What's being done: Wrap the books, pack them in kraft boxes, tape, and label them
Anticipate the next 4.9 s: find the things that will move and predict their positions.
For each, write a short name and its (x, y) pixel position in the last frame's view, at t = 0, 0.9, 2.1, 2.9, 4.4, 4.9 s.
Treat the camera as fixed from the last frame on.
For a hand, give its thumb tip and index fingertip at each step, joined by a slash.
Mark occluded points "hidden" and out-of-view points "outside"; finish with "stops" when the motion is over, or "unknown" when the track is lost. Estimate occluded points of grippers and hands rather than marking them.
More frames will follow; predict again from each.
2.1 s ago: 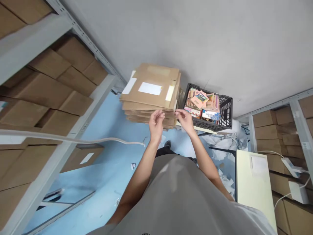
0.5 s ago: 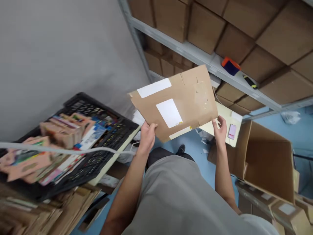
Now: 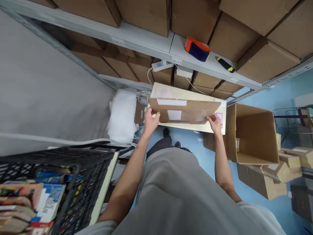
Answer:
kraft cardboard box with white labels: (184, 111) (193, 97) (203, 94) (199, 94) stops
right hand: (207, 116)/(208, 115) (205, 116)/(207, 117) (203, 107)/(210, 98) (205, 100)/(210, 98) stops

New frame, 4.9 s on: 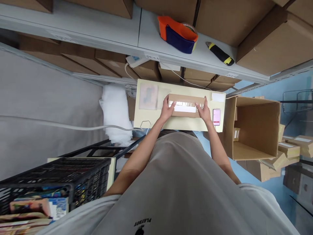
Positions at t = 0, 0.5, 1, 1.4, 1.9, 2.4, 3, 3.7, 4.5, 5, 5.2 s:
kraft cardboard box with white labels: (186, 106) (189, 105) (188, 104) (180, 101) stops
orange and blue tape dispenser: (178, 35) (178, 35) (178, 35) (173, 30) (174, 52) (182, 91) (190, 106) (201, 113) (198, 103) (194, 102) (194, 102)
left hand: (175, 101)/(170, 94) (179, 99)/(172, 93) (178, 96)/(170, 91) (170, 56)/(167, 45) (165, 84)/(168, 83) (175, 108)/(176, 104) (179, 105)/(175, 90) (184, 123)/(183, 122) (163, 102)/(162, 103) stops
right hand: (196, 103)/(204, 96) (198, 101)/(205, 96) (200, 96)/(211, 92) (180, 45)/(183, 31) (175, 70)/(178, 63) (176, 105)/(176, 96) (191, 117)/(189, 110) (202, 119)/(198, 115) (201, 108)/(204, 108) (194, 105)/(199, 107) (194, 104)/(200, 106)

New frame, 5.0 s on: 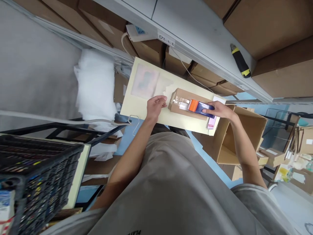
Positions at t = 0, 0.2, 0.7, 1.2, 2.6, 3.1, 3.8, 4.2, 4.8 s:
kraft cardboard box with white labels: (188, 104) (188, 104) (191, 105) (194, 105) (195, 108) (192, 108) (192, 108) (192, 106) (196, 109)
orange and blue tape dispenser: (201, 108) (200, 108) (201, 107) (204, 110) hidden (226, 48) (210, 34) stops
left hand: (167, 99)/(166, 99) (167, 98)/(166, 98) (177, 98)/(169, 87) (182, 114)/(191, 90) (183, 115)/(190, 94) (218, 98)/(230, 67) (173, 95)/(166, 83) (186, 104)/(174, 94) (182, 102)/(177, 96)
right hand: (201, 111)/(203, 112) (201, 111)/(204, 112) (201, 111)/(204, 112) (206, 113)/(211, 114) unknown

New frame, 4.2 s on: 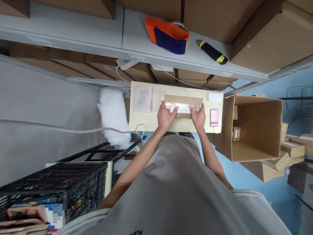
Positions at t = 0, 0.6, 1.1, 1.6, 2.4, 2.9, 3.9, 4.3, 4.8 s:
left hand: (177, 106)/(165, 101) (170, 105)/(166, 101) (168, 112)/(165, 108) (175, 115)/(163, 108) (164, 118)/(166, 115) (161, 100)/(165, 101) (162, 111)/(160, 109) stops
right hand: (191, 106)/(202, 102) (204, 110)/(205, 105) (196, 117)/(200, 116) (188, 111)/(199, 107) (191, 122)/(197, 117) (203, 106)/(201, 105) (195, 112)/(197, 110) (201, 116)/(202, 117) (201, 113)/(202, 113)

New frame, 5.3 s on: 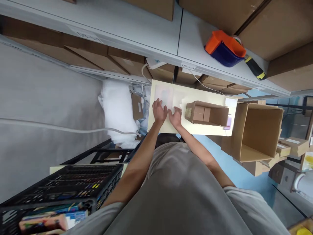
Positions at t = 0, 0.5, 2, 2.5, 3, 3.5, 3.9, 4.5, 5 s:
book wrapped in white foam: (164, 99) (166, 98) (225, 117) (204, 113) (201, 115) (210, 115) (210, 115) hidden hidden
left hand: (165, 106)/(163, 101) (166, 109)/(167, 104) (210, 114)/(213, 108) (199, 113)/(202, 110) (196, 114)/(199, 110) (194, 118)/(193, 112) (201, 119)/(201, 111) (197, 114)/(199, 110) (193, 110)/(191, 103)
right hand: (169, 110)/(172, 108) (175, 100)/(175, 101) (228, 121)/(222, 119) (209, 114)/(205, 110) (205, 114)/(203, 112) (224, 120)/(223, 119) (213, 120)/(214, 115) (216, 118)/(215, 115) (215, 114)/(216, 113)

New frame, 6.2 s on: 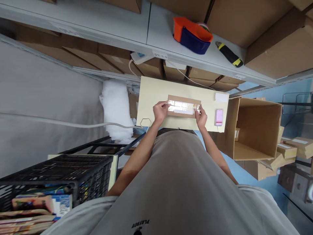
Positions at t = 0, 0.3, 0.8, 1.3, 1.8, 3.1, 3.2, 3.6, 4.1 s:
orange and blue tape dispenser: (193, 36) (193, 36) (189, 33) (178, 85) (176, 100) (185, 113) (186, 114) (192, 116) (189, 107)
left hand: (169, 104)/(169, 101) (166, 89)/(167, 88) (177, 53)/(182, 48) (173, 101)/(171, 96) (158, 105)/(156, 94) (174, 116)/(171, 115) (175, 120)/(172, 120) (156, 107)/(157, 109) (158, 105)/(158, 104)
right hand: (196, 109)/(199, 105) (200, 95)/(206, 88) (194, 44)/(196, 34) (177, 100)/(177, 94) (176, 111)/(178, 106) (188, 123)/(187, 114) (188, 123)/(187, 115) (194, 125)/(195, 119) (189, 111)/(193, 111)

